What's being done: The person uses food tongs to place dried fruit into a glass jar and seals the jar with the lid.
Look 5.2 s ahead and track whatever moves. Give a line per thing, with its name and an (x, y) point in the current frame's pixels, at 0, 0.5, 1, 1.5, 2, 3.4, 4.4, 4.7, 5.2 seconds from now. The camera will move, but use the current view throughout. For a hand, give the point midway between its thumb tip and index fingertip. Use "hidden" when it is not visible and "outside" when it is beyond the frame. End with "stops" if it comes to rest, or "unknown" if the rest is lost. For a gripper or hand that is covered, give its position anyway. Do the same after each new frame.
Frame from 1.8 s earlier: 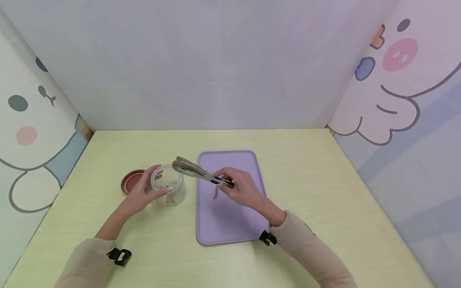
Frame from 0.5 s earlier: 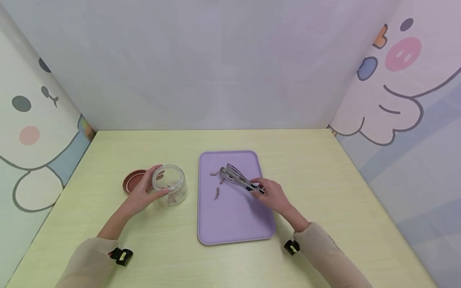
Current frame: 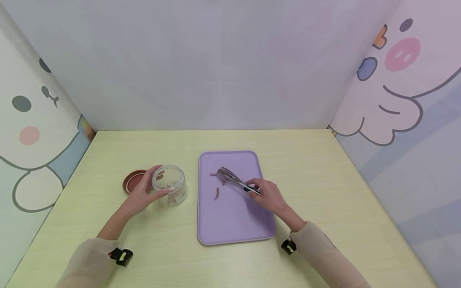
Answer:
metal food tongs: (241, 183) (241, 185) (243, 182) (239, 172) (214, 173) (230, 168) (242, 193) (242, 194) (243, 198)
brown dried fruit strip: (224, 182) (224, 182) (223, 176) (216, 164) (188, 167) hidden hidden hidden hidden
right hand: (248, 190) (248, 193) (251, 190) (247, 179) (224, 181) (236, 175) (250, 199) (249, 200) (252, 203)

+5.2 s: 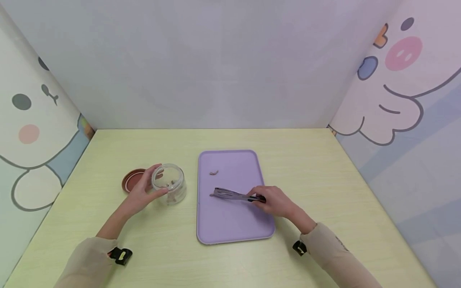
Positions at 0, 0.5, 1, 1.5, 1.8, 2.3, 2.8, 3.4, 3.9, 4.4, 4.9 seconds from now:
metal food tongs: (242, 197) (244, 191) (233, 175) (213, 176) (203, 176) (202, 175) (225, 166) (243, 170) (242, 171) (241, 175) (233, 175)
brown dried fruit strip: (215, 194) (215, 188) (199, 169) (177, 172) (168, 172) hidden hidden hidden hidden hidden hidden
right hand: (251, 203) (253, 197) (241, 182) (222, 182) (213, 182) (211, 182) (232, 172) (247, 175) (245, 176) (246, 178) (239, 178)

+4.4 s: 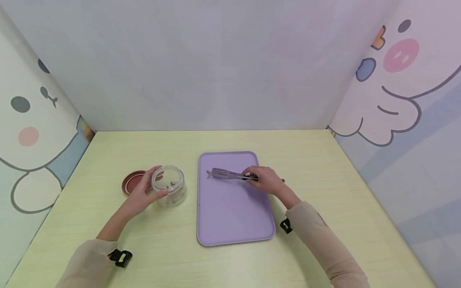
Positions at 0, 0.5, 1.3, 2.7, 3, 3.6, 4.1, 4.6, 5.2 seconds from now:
metal food tongs: (241, 176) (233, 176) (227, 179) (204, 175) (220, 165) (252, 163) (286, 170) (298, 174) (302, 179)
right hand: (245, 180) (238, 180) (234, 184) (213, 182) (226, 173) (256, 170) (288, 175) (301, 178) (306, 181)

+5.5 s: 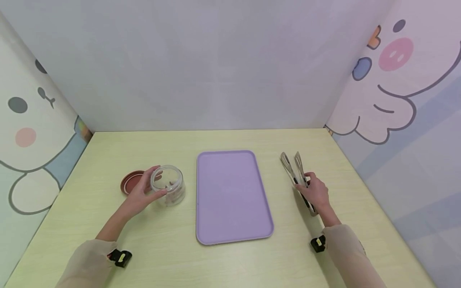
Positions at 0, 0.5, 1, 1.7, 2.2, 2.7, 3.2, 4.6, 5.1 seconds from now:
left hand: (159, 180) (159, 180) (158, 180) (154, 181) (154, 181) (153, 181) (152, 181) (123, 170) (115, 180)
right hand: (304, 182) (304, 182) (293, 170) (240, 170) (212, 178) (201, 179) (191, 180) (178, 185) (176, 185)

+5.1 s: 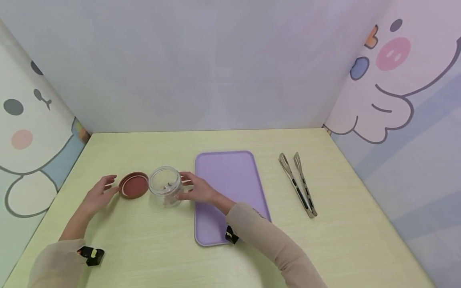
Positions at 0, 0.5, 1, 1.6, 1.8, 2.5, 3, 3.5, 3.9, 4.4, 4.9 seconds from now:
clear glass jar: (166, 186) (166, 186) (167, 186) (166, 186) (168, 184) (185, 176) (189, 182) (189, 185) (190, 188) (193, 190) (195, 192)
red-brown jar lid: (134, 185) (134, 185) (134, 185) (134, 185) (135, 184) (133, 177) (127, 170) (122, 176) (138, 179) (158, 186) (169, 191)
left hand: (112, 182) (122, 187) (125, 191) (127, 191) (126, 191) (122, 179) (115, 175) (115, 174) (134, 177) (157, 185) (170, 189)
right hand: (174, 187) (167, 187) (166, 187) (167, 187) (168, 186) (186, 176) (192, 182) (192, 187) (191, 190) (195, 192) (195, 194)

